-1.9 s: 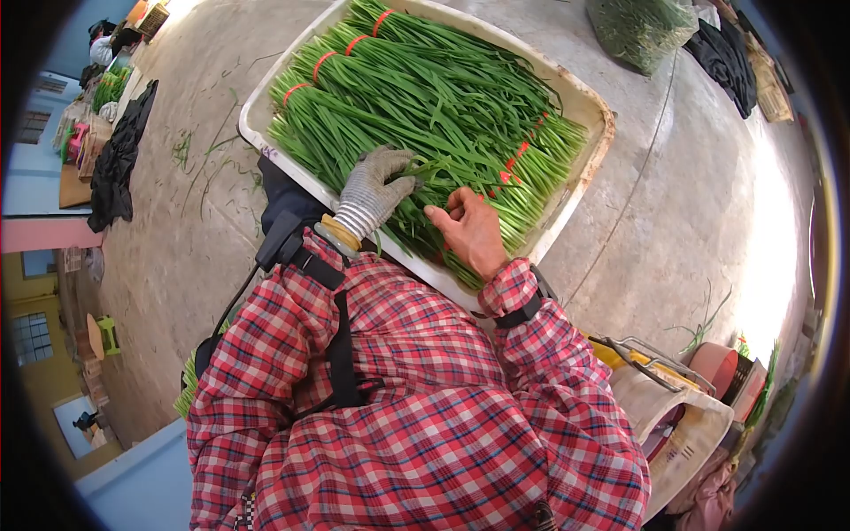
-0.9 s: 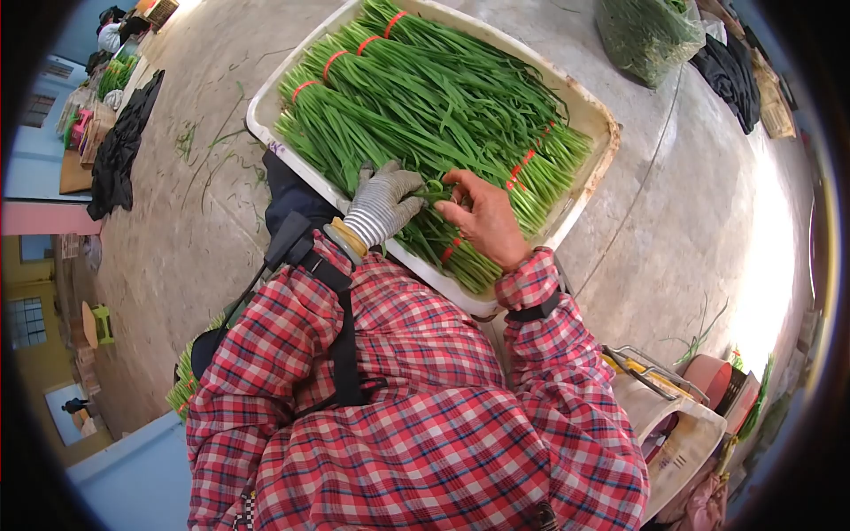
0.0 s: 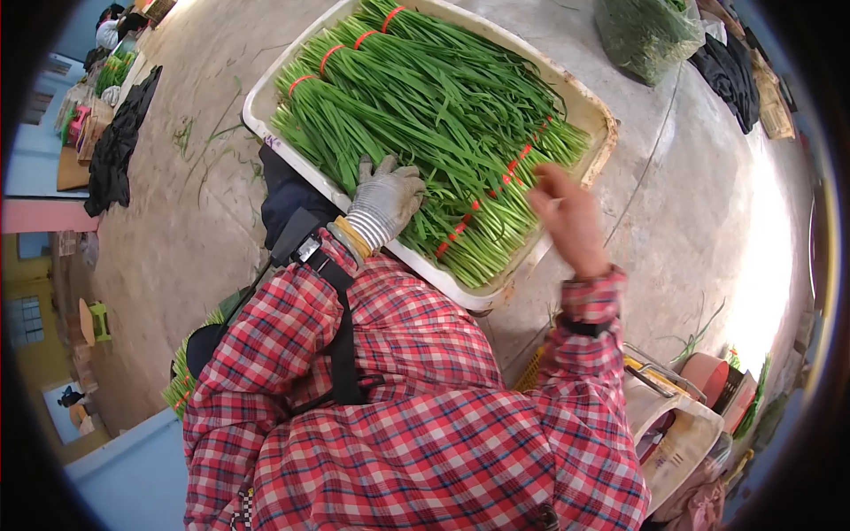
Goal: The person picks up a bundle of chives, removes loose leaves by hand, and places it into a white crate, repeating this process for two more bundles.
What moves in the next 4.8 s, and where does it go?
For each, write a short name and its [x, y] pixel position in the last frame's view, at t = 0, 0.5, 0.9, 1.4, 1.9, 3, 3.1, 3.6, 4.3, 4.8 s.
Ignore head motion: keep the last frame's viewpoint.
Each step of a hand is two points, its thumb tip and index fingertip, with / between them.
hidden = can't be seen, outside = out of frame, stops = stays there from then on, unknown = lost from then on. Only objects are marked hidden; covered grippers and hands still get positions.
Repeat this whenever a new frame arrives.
left hand: [416, 203]/[419, 190] [405, 215]/[413, 203] [405, 216]/[415, 200] [402, 220]/[413, 201] [402, 222]/[412, 200] [394, 210]/[394, 183] [397, 211]/[398, 185] [379, 231]/[377, 230] [240, 435]/[234, 429] [302, 447]/[301, 439]
right hand: [524, 196]/[535, 164] [472, 210]/[474, 220] [466, 248]/[459, 248] [461, 201]/[472, 191] [557, 184]/[558, 173] [321, 159]/[294, 140] [313, 157]/[289, 136] [318, 137]/[297, 124] [253, 230]/[242, 219] [268, 216]/[265, 187]

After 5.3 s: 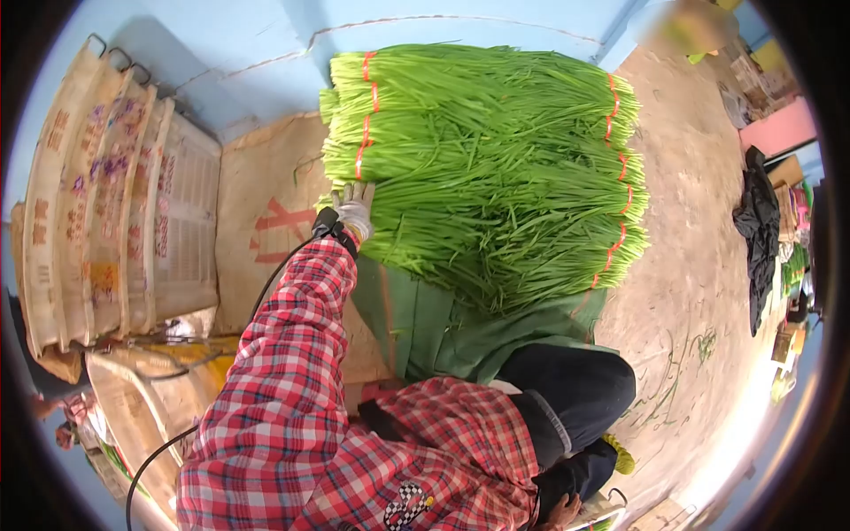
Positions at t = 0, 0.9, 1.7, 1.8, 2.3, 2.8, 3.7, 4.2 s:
chive bundle with red band: [409, 219] [371, 244] [595, 357] [597, 364] [609, 399] [611, 397] [613, 390] [641, 390]
left hand: [368, 221]/[367, 180] [329, 269]/[337, 267] [582, 472]/[605, 441] [584, 481]/[618, 439] [607, 490]/[631, 470] [609, 516]/[630, 498] [625, 502]/[633, 483] [641, 515]/[659, 503]
right hand: [565, 494]/[576, 493] [554, 494]/[563, 492] [524, 513]/[538, 504] [525, 519]/[540, 511] outside outside outside [567, 526]/[596, 523]

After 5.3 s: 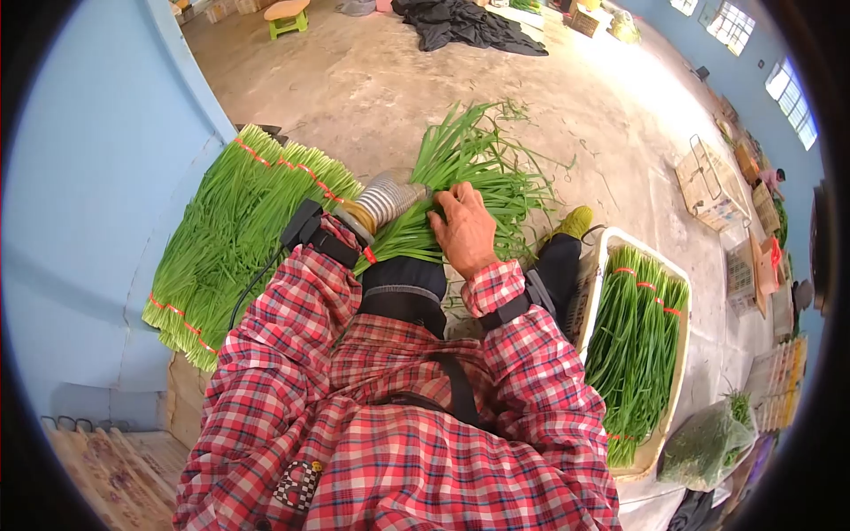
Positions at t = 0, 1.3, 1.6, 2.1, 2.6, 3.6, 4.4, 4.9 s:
chive bundle with red band: [438, 196] [414, 200] [419, 205] [409, 203] [405, 199] [412, 194] [404, 191] [439, 211]
left hand: [429, 187]/[423, 185] [396, 181]/[393, 184] [412, 202]/[390, 175] [387, 200]/[389, 179] [379, 196]/[384, 178] [381, 200]/[385, 179] [361, 200]/[370, 180] [398, 268]/[401, 224]
right hand: [439, 215]/[440, 201] [566, 152]/[562, 140] [536, 187]/[530, 168] [413, 280]/[402, 245] [406, 253]/[408, 221] [422, 217]/[429, 215] [570, 227]/[567, 223] [541, 269]/[532, 269]

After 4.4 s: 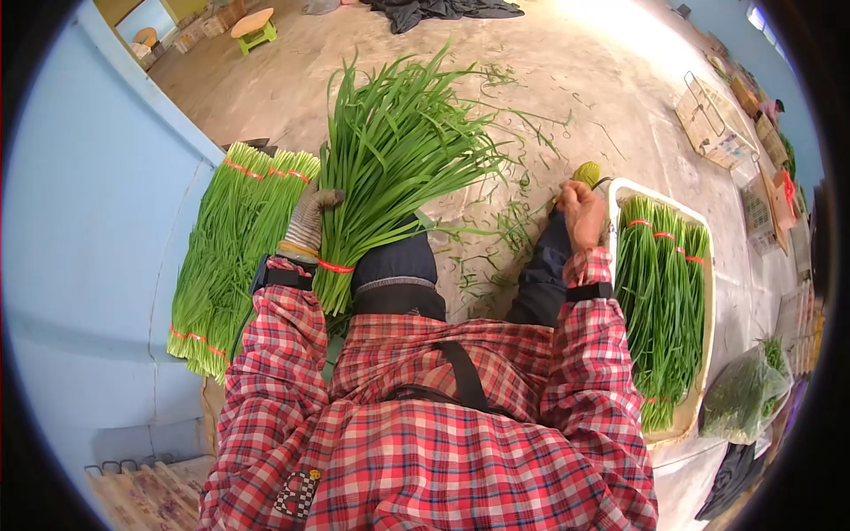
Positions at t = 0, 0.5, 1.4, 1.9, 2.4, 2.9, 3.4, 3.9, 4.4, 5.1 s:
chive bundle with red band: [379, 179] [401, 193] [398, 222] [399, 224] [386, 237] [390, 262] [384, 260] [390, 207] [595, 262] [568, 289]
left hand: [335, 198]/[343, 175] [382, 260]/[377, 215] [389, 294]/[399, 258] unknown
right hand: [565, 186]/[561, 182] [539, 235]/[530, 237] [599, 278]/[592, 275] [497, 291]/[500, 274] [517, 272]/[527, 290] [411, 311]/[390, 280] [419, 311]/[413, 256] [471, 269]/[460, 220] [676, 325]/[683, 292] [638, 241]/[620, 245]

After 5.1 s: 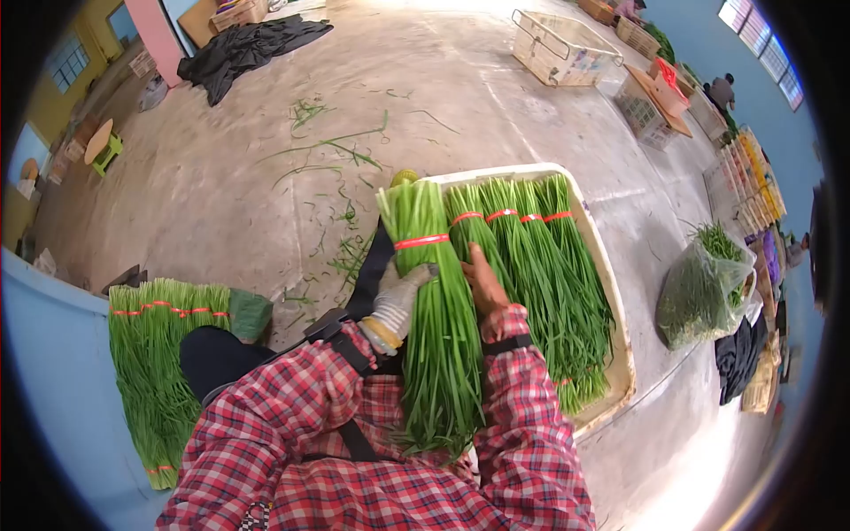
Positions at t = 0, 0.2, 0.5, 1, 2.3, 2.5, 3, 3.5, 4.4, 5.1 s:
chive bundle with red band: [436, 312] [468, 292] [466, 293] [465, 290] [454, 295] stops
single loose chive leaf: hidden hidden hidden hidden [394, 164] [306, 116] hidden hidden hidden hidden
left hand: [435, 266]/[421, 249] [467, 240]/[437, 231] [459, 242]/[427, 237] [445, 258]/[437, 226] [374, 135]/[369, 135] [267, 79]/[260, 71] [435, 266]/[455, 237] [436, 267]/[452, 237] [457, 333]/[447, 324] [454, 345]/[450, 335]
right hand: [476, 247]/[465, 251] [509, 246]/[497, 240] [473, 269]/[484, 242] [461, 322]/[459, 277] [458, 320]/[452, 292] [455, 326]/[449, 295] [465, 346]/[454, 321] [521, 376]/[513, 355] [468, 387]/[466, 385] [534, 379]/[536, 368]

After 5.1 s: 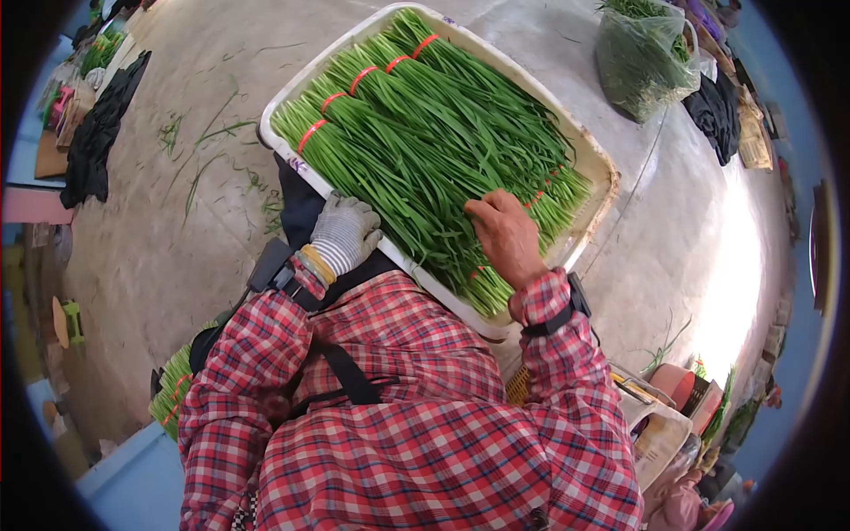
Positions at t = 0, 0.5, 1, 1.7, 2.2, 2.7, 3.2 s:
left hand: [379, 234]/[371, 227] [410, 213]/[422, 168] [426, 217]/[436, 182] [357, 273]/[365, 250] [296, 177]/[299, 154] [315, 180]/[320, 170] [298, 247]/[300, 237]
right hand: [480, 220]/[474, 207] [472, 216]/[465, 208] [512, 280]/[515, 279] [380, 236]/[357, 205] [401, 239]/[378, 224] [389, 242]/[371, 221] [366, 232]/[364, 226]

